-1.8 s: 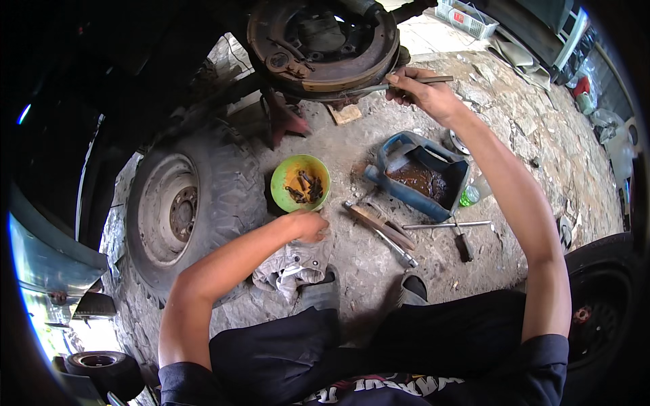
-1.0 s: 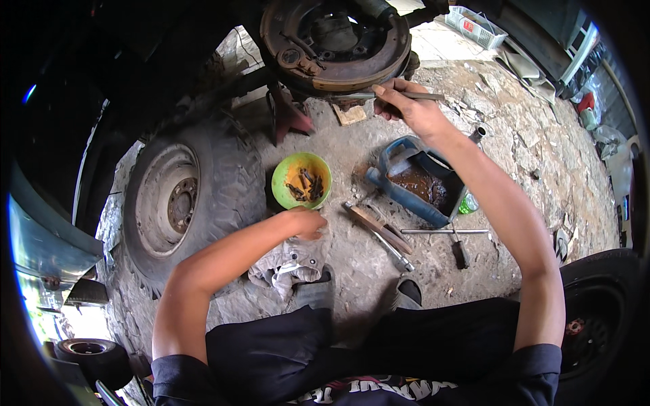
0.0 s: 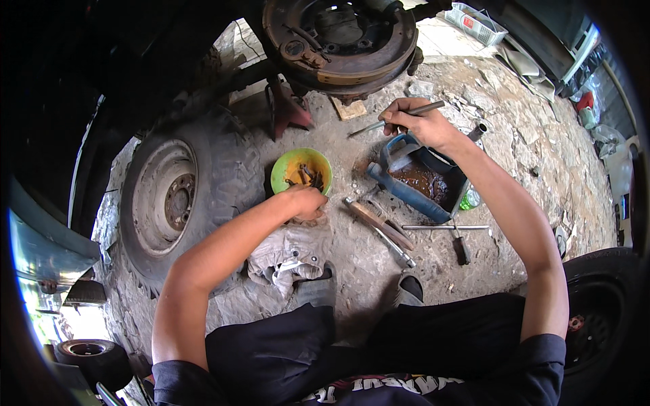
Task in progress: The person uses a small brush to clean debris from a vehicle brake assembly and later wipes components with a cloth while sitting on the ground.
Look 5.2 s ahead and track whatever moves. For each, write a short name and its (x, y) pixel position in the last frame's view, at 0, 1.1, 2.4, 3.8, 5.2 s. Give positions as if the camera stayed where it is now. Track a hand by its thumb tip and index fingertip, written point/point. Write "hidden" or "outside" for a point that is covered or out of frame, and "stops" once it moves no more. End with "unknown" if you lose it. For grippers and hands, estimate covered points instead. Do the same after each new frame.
slim metal scraper tool: (398, 118) (444, 73) (430, 84) (430, 89) (398, 110)
left hand: (320, 216)/(319, 206) (322, 62)/(310, 71) (332, 70)/(317, 77) (332, 71)/(316, 79) (327, 70)/(314, 80)
right hand: (386, 115)/(382, 121) (424, 67)/(423, 65) (421, 76)/(424, 73) (413, 84)/(418, 83) (377, 103)/(390, 100)

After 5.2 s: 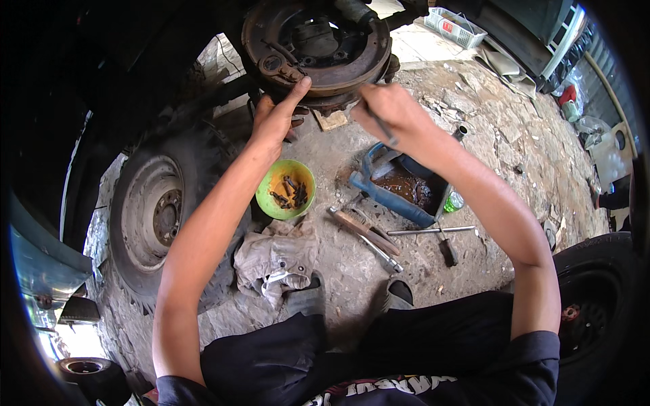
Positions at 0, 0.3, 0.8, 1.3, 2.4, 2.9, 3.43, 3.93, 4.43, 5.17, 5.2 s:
slim metal scraper tool: (377, 119) (389, 113) (393, 105) (388, 105) (384, 119) (393, 110) (375, 130) (365, 131) (356, 134) (431, 110) (432, 114)
left hand: (308, 83)/(295, 92) (314, 80)/(299, 88) (312, 83)/(297, 89) (312, 80)/(302, 91) (308, 80)/(299, 89) (310, 81)/(299, 91) (311, 83)/(297, 87) (312, 83)/(297, 87) (312, 82)/(299, 87) (281, 86)/(298, 98) (279, 85)/(300, 97)
right hand: (356, 113)/(369, 109) (372, 102)/(385, 96) (378, 100)/(390, 92) (372, 102)/(386, 92) (368, 114)/(377, 104) (380, 101)/(384, 100) (361, 114)/(374, 108) (351, 119)/(363, 113) (342, 117)/(357, 112) (407, 89)/(406, 121) (410, 89)/(409, 123)

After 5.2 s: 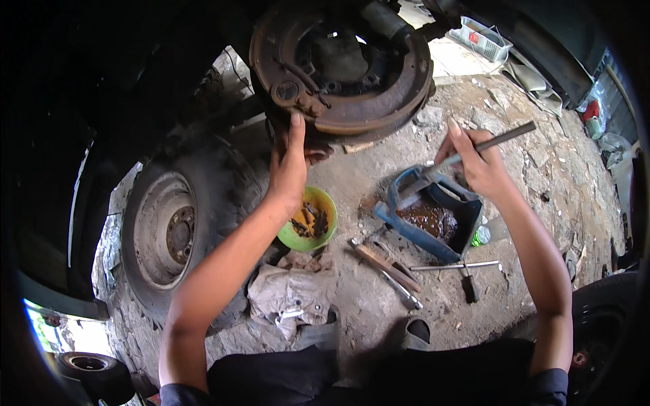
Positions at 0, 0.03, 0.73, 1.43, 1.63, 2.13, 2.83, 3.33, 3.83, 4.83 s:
slim metal scraper tool: (472, 151) (473, 156) (455, 162) (437, 174) (449, 164) (362, 204) (357, 190) (421, 187) (443, 129) (453, 144)
rusty round brake backing plate assembly: (341, 67) (343, 62) (340, 62) (342, 63) (342, 64) (342, 63) (344, 64) (342, 66) (342, 61) (349, 49)
left hand: (296, 114)/(317, 124) (294, 113)/(319, 124) (300, 126)/(329, 131) (303, 126)/(324, 120) (302, 133)/(327, 126) (280, 124)/(309, 118) (293, 132)/(312, 118) (256, 125)/(283, 121) (312, 120)/(330, 135) (380, 124)/(374, 151)
right hand: (447, 125)/(442, 161) (450, 126)/(445, 163) (415, 155)/(421, 153) (385, 172)/(402, 177) (404, 169)/(430, 179) (369, 196)/(346, 150) (366, 197)/(345, 143) (419, 193)/(421, 188) (403, 117)/(413, 137) (437, 129)/(428, 138)

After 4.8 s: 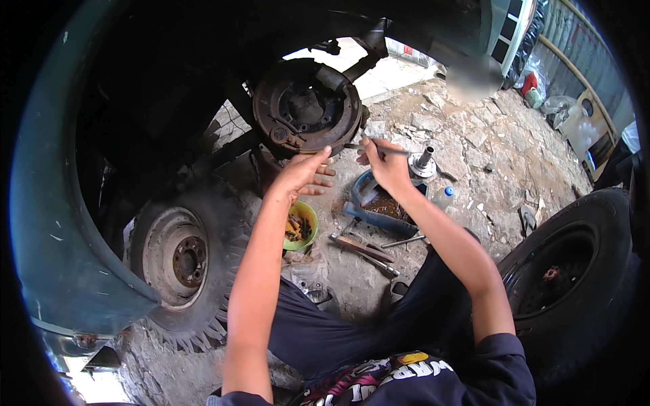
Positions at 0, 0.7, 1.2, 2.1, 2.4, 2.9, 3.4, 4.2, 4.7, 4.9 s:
slim metal scraper tool: (378, 148) (377, 140) (375, 137) (374, 136) (375, 130) (376, 133) (369, 146) (362, 156) (364, 157) (355, 168)
left hand: (331, 147)/(331, 164) (333, 142)/(330, 130) (329, 144)/(326, 131) (332, 147)/(328, 130) (334, 145)/(331, 129) (333, 146)/(331, 129) (328, 147)/(328, 128) (321, 154)/(323, 134) stops
right hand: (365, 142)/(363, 149) (367, 135)/(364, 139) (365, 132)/(364, 132) (365, 133)/(364, 131) (367, 119)/(365, 116) (368, 125)/(365, 120) (362, 141)/(359, 135) (355, 153)/(353, 147) (359, 152)/(355, 145) (351, 163)/(350, 156)

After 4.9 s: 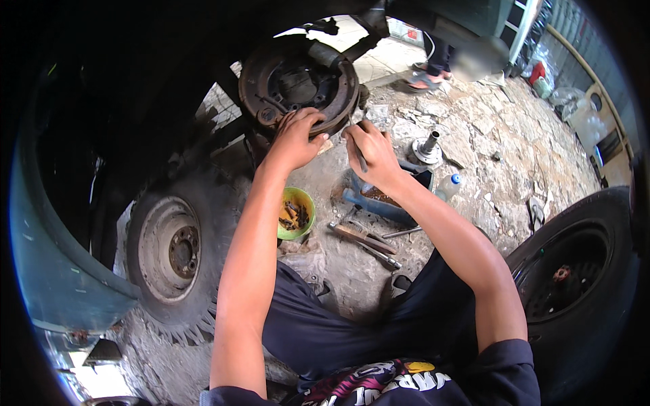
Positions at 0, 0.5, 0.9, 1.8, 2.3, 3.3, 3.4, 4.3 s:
slim metal scraper tool: (356, 150) (352, 148) (356, 135) (365, 120) (369, 114) (353, 88) (357, 87) (356, 118)
left hand: (323, 137)/(322, 118) (321, 136)/(319, 118) (322, 137)/(319, 116) (325, 133)/(320, 112) (325, 131)/(324, 115) (263, 106)/(259, 115) (261, 97)/(260, 105) (255, 90)/(246, 101)
right hand: (352, 144)/(351, 137) (348, 144)/(348, 134) (354, 131)/(352, 125) (362, 116)/(359, 107) (362, 113)/(362, 104) (335, 77)/(352, 81) (342, 81)/(356, 82) (339, 101)/(346, 105)

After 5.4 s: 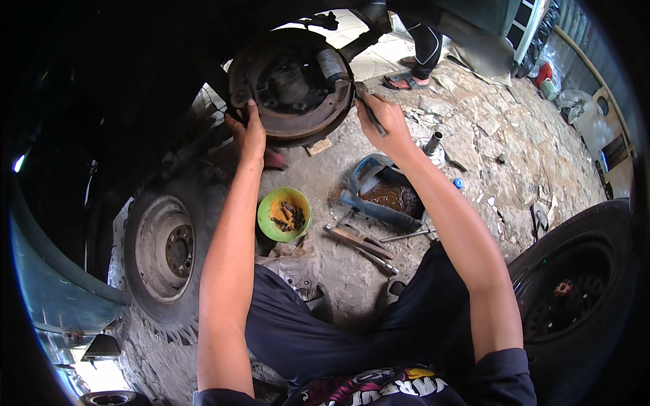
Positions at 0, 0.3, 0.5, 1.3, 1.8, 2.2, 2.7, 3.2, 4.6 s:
slim metal scraper tool: (371, 115) (366, 123) (369, 113) (360, 128) (363, 134) (357, 148) (354, 151) (357, 146) (339, 148)
right hand: (362, 108)/(360, 95) (356, 117)/(358, 113) (362, 101)/(362, 93) (355, 121)/(352, 109) (356, 127)/(353, 119) (353, 145)/(353, 136) (351, 142)/(351, 136) (350, 142)/(353, 136) (327, 147)/(334, 143)

